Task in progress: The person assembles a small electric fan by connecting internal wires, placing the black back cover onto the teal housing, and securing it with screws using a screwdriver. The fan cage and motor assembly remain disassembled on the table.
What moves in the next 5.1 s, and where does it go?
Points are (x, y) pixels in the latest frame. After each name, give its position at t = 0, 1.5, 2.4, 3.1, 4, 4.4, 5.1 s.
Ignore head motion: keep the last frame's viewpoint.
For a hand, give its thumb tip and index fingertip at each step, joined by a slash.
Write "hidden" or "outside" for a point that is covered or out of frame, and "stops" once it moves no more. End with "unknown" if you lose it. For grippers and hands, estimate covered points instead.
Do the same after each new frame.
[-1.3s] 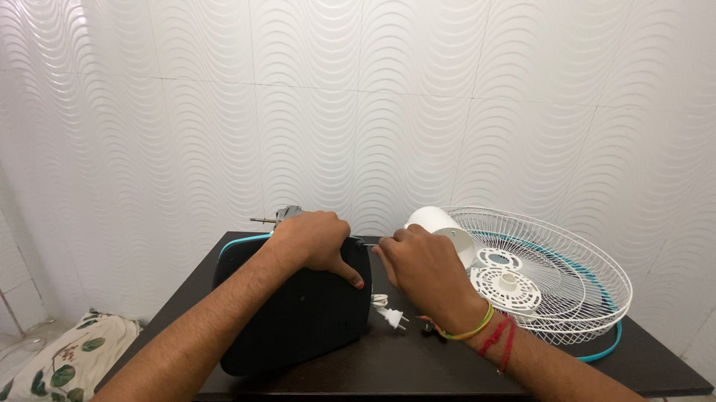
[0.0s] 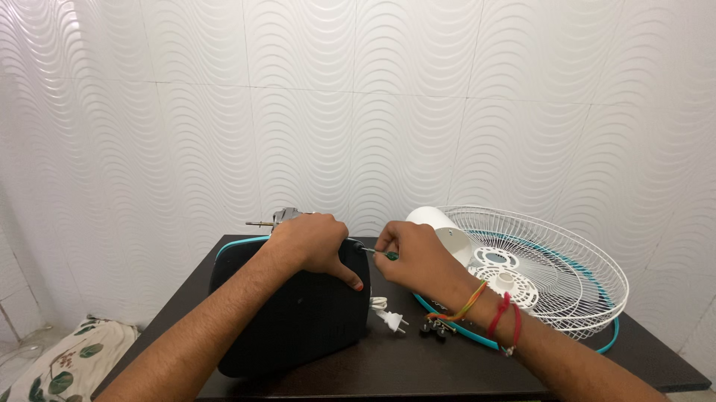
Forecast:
green-handled screwdriver: (385, 254) (374, 255) (370, 253) (357, 253) (389, 267) (376, 266) (365, 259)
left hand: (355, 296)/(322, 259) (367, 272)/(327, 258) (353, 302)/(319, 263) (352, 302)/(320, 264) (366, 280)/(327, 261) (368, 276)/(326, 262) (366, 274)/(324, 260)
right hand: (375, 255)/(382, 249) (377, 253)/(388, 270) (355, 261)/(358, 250) (368, 261)/(357, 252) (383, 270)/(383, 266) (373, 271)/(374, 258) (366, 264)/(373, 268)

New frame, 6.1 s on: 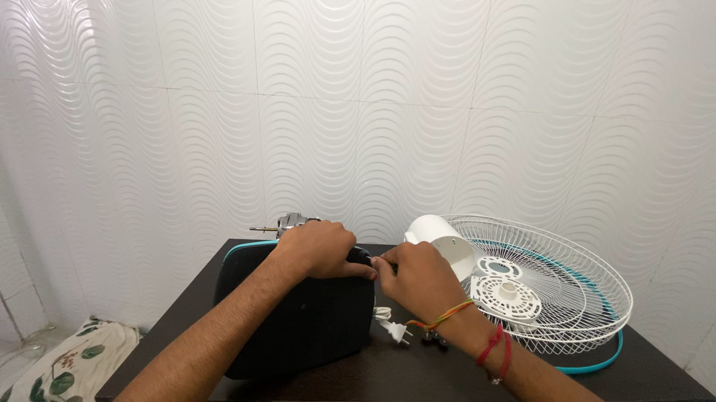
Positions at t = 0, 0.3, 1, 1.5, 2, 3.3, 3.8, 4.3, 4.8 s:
black and teal fan base: (298, 309) (298, 309) (299, 310) (299, 309) (300, 309) (270, 327) (235, 321) (238, 319) (278, 294)
green-handled screwdriver: (374, 259) (374, 260) (373, 259) (372, 259) (375, 260) (376, 297) (331, 325) (343, 333) (362, 335)
left hand: (373, 281)/(331, 265) (372, 280)/(331, 263) (374, 281)/(331, 263) (372, 279)/(331, 264) (374, 278)/(331, 263) (351, 302)/(322, 276) (262, 299)/(255, 227) (195, 312)/(170, 312) (246, 271)/(218, 259)
right hand: (376, 262)/(383, 277) (374, 264)/(380, 276) (380, 274)/(387, 271) (377, 270)/(384, 277) (375, 266)/(377, 277) (342, 335)/(349, 293) (300, 352)/(315, 320) (316, 347)/(329, 321) (335, 348)/(350, 348)

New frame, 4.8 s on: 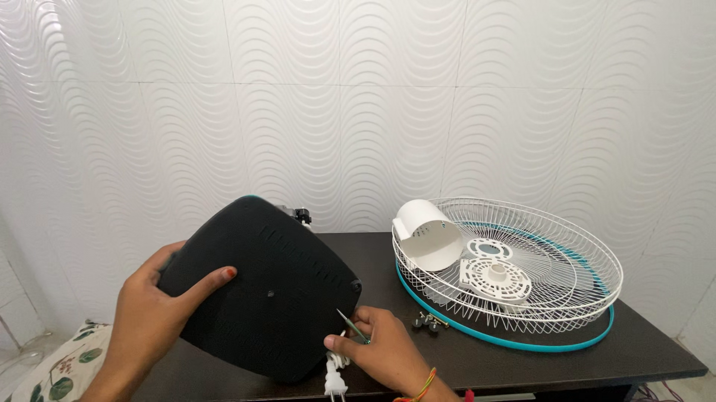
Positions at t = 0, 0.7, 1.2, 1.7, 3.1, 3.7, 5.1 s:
black and teal fan base: (266, 291) (302, 276) (294, 283) (285, 282) (312, 299) stops
green-handled screwdriver: (355, 327) (338, 357) (331, 379) (399, 328) (460, 323) (450, 328) (439, 302)
black rubber foot with screw: hidden hidden hidden hidden hidden (432, 322) (414, 298)
left hand: (230, 270)/(203, 259) (295, 229)/(267, 205) (312, 235)/(298, 205) (321, 231)/(313, 206) (365, 270)/(353, 242) (367, 275)/(355, 247) (368, 275)/(354, 250)
right hand: (327, 342)/(344, 341) (319, 366)/(329, 365) (311, 391)/(310, 396) (375, 329)/(374, 332) (443, 327)/(447, 323) (435, 331)/(441, 332) (418, 303)/(415, 301)

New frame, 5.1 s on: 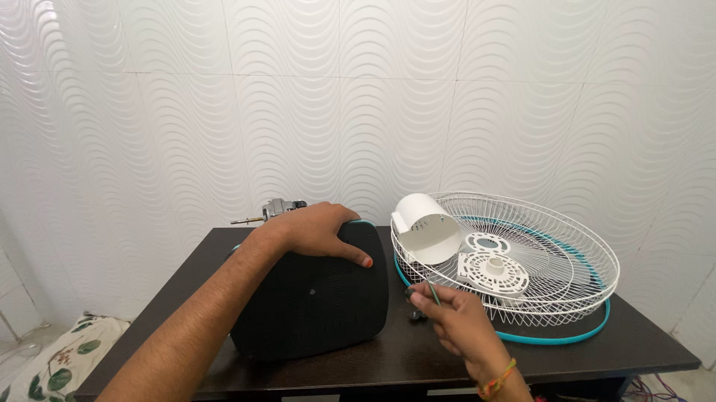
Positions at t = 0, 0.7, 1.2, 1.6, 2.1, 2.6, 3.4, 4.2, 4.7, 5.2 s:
green-handled screwdriver: (435, 296) (398, 242) (402, 235) (399, 228) (400, 233) (407, 245) (394, 260) (397, 267) stops
black rubber foot with screw: (411, 293) (375, 236) (373, 233) (373, 234) (375, 233) (376, 236) (375, 237) (374, 237) stops
left hand: (366, 270)/(351, 245) (363, 274)/(349, 248) (367, 268)/(352, 247) (367, 235)/(358, 237) (368, 236)/(356, 239) (370, 240)/(354, 240) (372, 239)/(358, 235) (367, 237)/(361, 236) (367, 237)/(360, 236) (366, 252)/(387, 228)
right hand: (415, 297)/(412, 296) (376, 243)/(374, 235) (371, 237)/(378, 228) (374, 239)/(376, 236) (379, 242)/(379, 235) (387, 245)/(394, 237) (392, 264)/(394, 260) (384, 260)/(389, 255) (382, 260)/(386, 251) (380, 258)/(385, 250)

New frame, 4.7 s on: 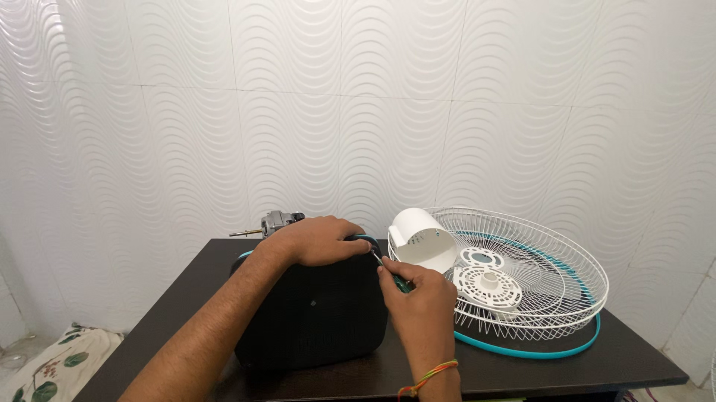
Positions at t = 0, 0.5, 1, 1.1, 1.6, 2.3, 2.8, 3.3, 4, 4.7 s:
green-handled screwdriver: (395, 276) (391, 274) (396, 273) (397, 274) (401, 278) (397, 290) (393, 285) (391, 281) (401, 260) (397, 267)
left hand: (366, 246)/(359, 245) (365, 260)/(386, 238) (369, 261)/(381, 244) (369, 261)/(379, 247) (370, 258)/(373, 247) (369, 259)/(374, 249) (369, 260)/(376, 249) (371, 260)/(375, 251) (370, 250)/(380, 247) (370, 253)/(380, 251)
right hand: (381, 268)/(384, 259) (379, 266)/(383, 259) (382, 265)/(386, 258) (384, 263)/(386, 256) (394, 265)/(399, 270) (382, 277)/(394, 266) (379, 277)/(389, 266) (378, 275)/(388, 262) (387, 267)/(402, 247) (387, 271)/(395, 257)

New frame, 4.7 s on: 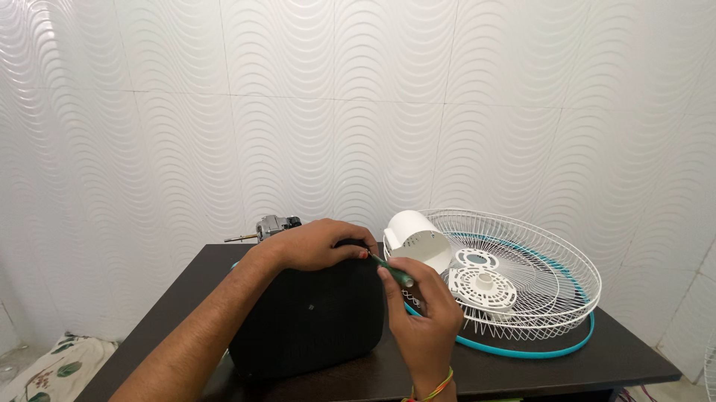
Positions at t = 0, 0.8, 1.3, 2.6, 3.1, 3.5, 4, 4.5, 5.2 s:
right hand: (382, 274)/(390, 259) (382, 276)/(391, 259) (383, 276)/(393, 260) (398, 274)/(404, 258) (396, 271)/(412, 259) (416, 268)/(408, 247) (410, 276)/(413, 258) (395, 277)/(400, 262) (394, 274)/(401, 264)

